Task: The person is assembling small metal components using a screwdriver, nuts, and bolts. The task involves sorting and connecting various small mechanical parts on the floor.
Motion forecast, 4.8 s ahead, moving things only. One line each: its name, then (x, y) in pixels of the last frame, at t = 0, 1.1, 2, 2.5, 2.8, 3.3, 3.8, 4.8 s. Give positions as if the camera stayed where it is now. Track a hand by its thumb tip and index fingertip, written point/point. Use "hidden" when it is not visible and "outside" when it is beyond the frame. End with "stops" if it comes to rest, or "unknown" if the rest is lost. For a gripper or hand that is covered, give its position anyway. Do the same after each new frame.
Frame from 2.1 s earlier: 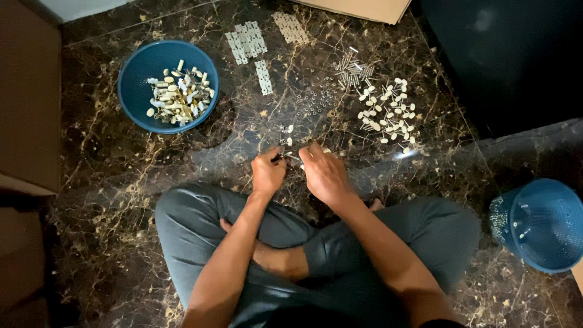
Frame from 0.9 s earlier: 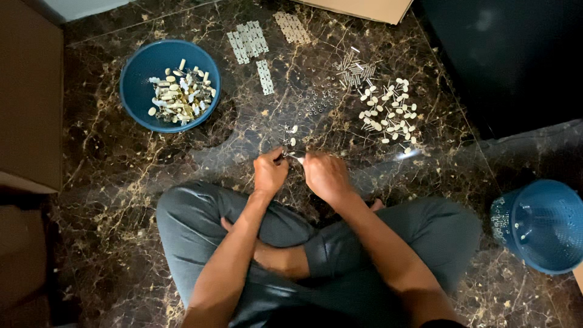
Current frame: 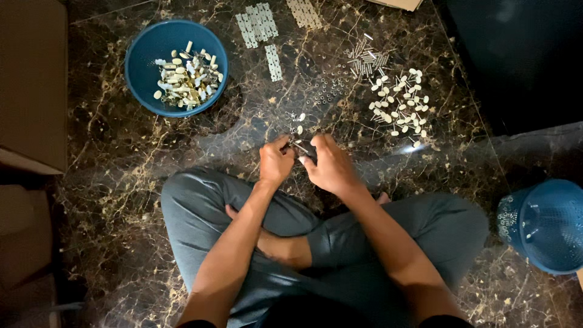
guitar tuner assembly with three cream knobs: (293, 130) (297, 133) (299, 132) (297, 131) (297, 132) (301, 135) (287, 117) (303, 123)
black-handled screwdriver: (311, 155) (312, 152) (312, 155) (311, 153) (311, 154) (310, 156) (331, 144) hidden
left hand: (290, 152)/(290, 140) (290, 149)/(289, 137) (292, 149)/(292, 137) (291, 150)/(292, 137) (290, 150)/(289, 137) (290, 149)/(294, 137) (291, 139)/(288, 126) (307, 145)/(305, 130)
right hand: (304, 160)/(312, 148) (313, 148)/(313, 148) (311, 161)/(315, 150) (313, 152)/(316, 156) (308, 162)/(314, 150) (310, 157)/(309, 157) (329, 148)/(329, 143) (309, 136)/(310, 137)

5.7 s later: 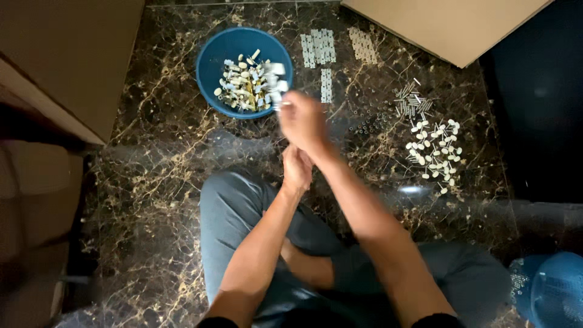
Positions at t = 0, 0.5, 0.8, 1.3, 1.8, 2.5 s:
guitar tuner assembly with three cream knobs: (275, 87) (246, 84) stops
perforated metal plate: (329, 86) (329, 86) (329, 86) (329, 86) (339, 79) (352, 166)
left hand: (303, 138)/(313, 130) (300, 141)/(313, 139) (296, 134)/(314, 134) (296, 134)/(312, 134) (301, 133)/(313, 133) (352, 167)/(357, 158)
right hand: (278, 108)/(275, 102) (249, 102)/(251, 99) (313, 76)/(311, 78) (325, 98)/(326, 94) (341, 92)/(342, 93) (355, 187)/(358, 185)

